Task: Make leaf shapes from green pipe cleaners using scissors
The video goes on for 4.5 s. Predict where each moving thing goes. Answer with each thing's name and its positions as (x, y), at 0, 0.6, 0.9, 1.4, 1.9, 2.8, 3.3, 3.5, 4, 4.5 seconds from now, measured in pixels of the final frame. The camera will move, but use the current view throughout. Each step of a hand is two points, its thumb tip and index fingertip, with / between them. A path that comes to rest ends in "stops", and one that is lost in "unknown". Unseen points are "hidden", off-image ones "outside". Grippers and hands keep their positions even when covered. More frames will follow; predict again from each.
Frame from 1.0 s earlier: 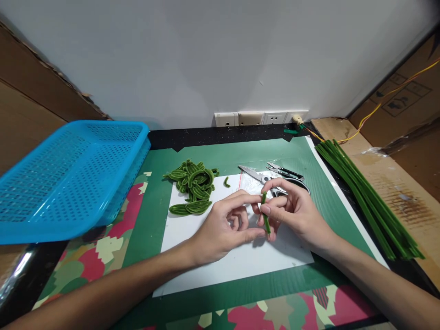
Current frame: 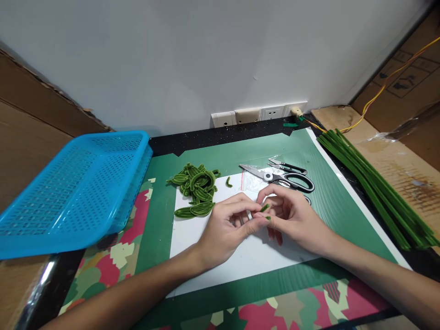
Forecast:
short green pipe cleaner: (265, 212) (261, 206) (256, 213) (255, 209) (255, 202) (261, 208) (257, 204) (258, 207) (256, 201) (256, 202)
left hand: (270, 221)/(266, 215) (264, 211)/(261, 216) (267, 216)/(257, 232) (259, 204)/(256, 223) (257, 199)/(252, 200) (261, 210)/(258, 212) (266, 213)/(261, 203) (270, 223)/(258, 201) (261, 209)/(259, 193) (263, 210)/(261, 196)
right hand: (254, 224)/(260, 209) (266, 206)/(262, 200) (263, 213)/(262, 215) (267, 221)/(262, 216) (265, 208)/(265, 212) (261, 215)/(266, 212) stops

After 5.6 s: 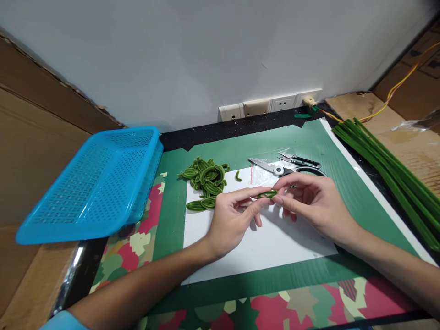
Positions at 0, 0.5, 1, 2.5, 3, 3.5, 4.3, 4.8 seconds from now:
short green pipe cleaner: (268, 194) (267, 194) (263, 196) (257, 191) (250, 183) (252, 184) (267, 200) (267, 198)
left hand: (271, 201)/(273, 192) (272, 199)/(272, 188) (262, 203)/(271, 196) (253, 185)/(256, 204) (252, 183)/(251, 198) (253, 182)/(252, 201) (260, 193)/(257, 220) (262, 194)/(263, 218)
right hand: (272, 204)/(274, 193) (271, 200)/(275, 197) (268, 201)/(270, 202) unknown

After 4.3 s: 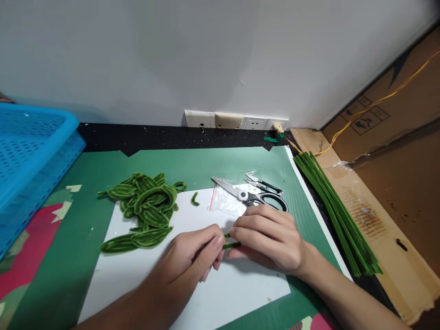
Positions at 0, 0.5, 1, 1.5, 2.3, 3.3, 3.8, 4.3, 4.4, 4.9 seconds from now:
left hand: (222, 235)/(213, 269) (225, 235)/(222, 267) (230, 247)/(231, 265) (225, 239)/(218, 277) (225, 240)/(214, 281) (222, 235)/(210, 276) (223, 236)/(211, 273) stops
right hand: (232, 248)/(232, 237) (245, 244)/(233, 241) (246, 247)/(232, 244) (234, 257)/(229, 241) (234, 256)/(230, 252) (240, 236)/(237, 239) (237, 246)/(237, 250) (237, 241)/(237, 245) (240, 236)/(240, 241) (237, 247)/(234, 250)

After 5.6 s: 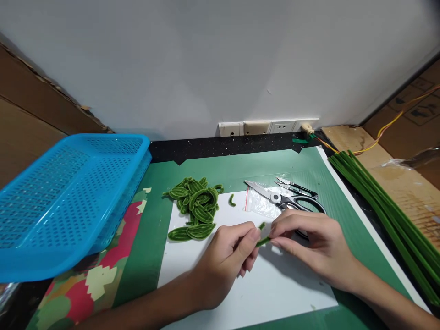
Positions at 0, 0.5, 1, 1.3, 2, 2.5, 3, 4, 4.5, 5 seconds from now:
short green pipe cleaner: (261, 238) (263, 241) (264, 243) (263, 230) (263, 226) (262, 226) (266, 229) stops
left hand: (258, 230)/(251, 260) (260, 235)/(250, 268) (272, 249)/(261, 249) (267, 238)/(263, 225) (263, 232)/(262, 222) (261, 231)/(262, 222) (264, 235)/(265, 227) (263, 234)/(265, 229) (265, 236)/(263, 228) (266, 233)/(261, 231)
right hand: (274, 241)/(272, 242) (272, 243)/(265, 223) (276, 238)/(269, 222) (276, 234)/(269, 218) (271, 236)/(266, 219) (268, 244)/(268, 217) (270, 238)/(268, 231) (269, 242)/(270, 236) (272, 236)/(272, 234) (272, 238)/(270, 238)

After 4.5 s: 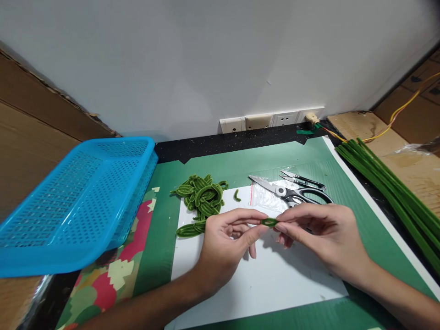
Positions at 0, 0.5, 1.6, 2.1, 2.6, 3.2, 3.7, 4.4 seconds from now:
left hand: (270, 228)/(268, 221) (270, 225)/(266, 224) (270, 228)/(274, 221) (267, 227)/(271, 227) (267, 228)/(271, 228) (271, 227)/(274, 227) (270, 224)/(268, 231) (271, 228)/(268, 229)
right hand: (276, 228)/(276, 226) (276, 229)/(275, 230) (284, 233)/(279, 235) (282, 236)/(277, 240) (283, 235)/(278, 241) (287, 230)/(279, 236) (288, 228)/(276, 230) (285, 229)/(275, 229)

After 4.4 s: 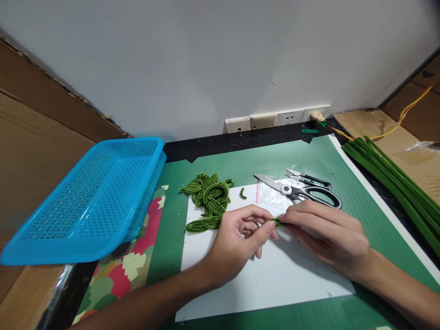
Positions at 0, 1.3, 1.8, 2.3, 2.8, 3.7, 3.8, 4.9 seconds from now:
short green pipe cleaner: (276, 222) (273, 217) (271, 216) (272, 217) (273, 220) (278, 232) (278, 233) (283, 241)
left hand: (277, 223)/(274, 225) (273, 221)/(268, 222) (271, 218)/(269, 223) (271, 217)/(270, 226) (272, 219)/(270, 230) (279, 234)/(273, 243) (279, 235)/(273, 244) (277, 245)/(275, 254)
right hand: (290, 225)/(281, 224) (283, 224)/(276, 227) (283, 224)/(277, 229) (287, 224)/(278, 224) (289, 228)/(280, 223) (291, 231)/(282, 235) (285, 229)/(282, 234) (283, 231)/(288, 240)

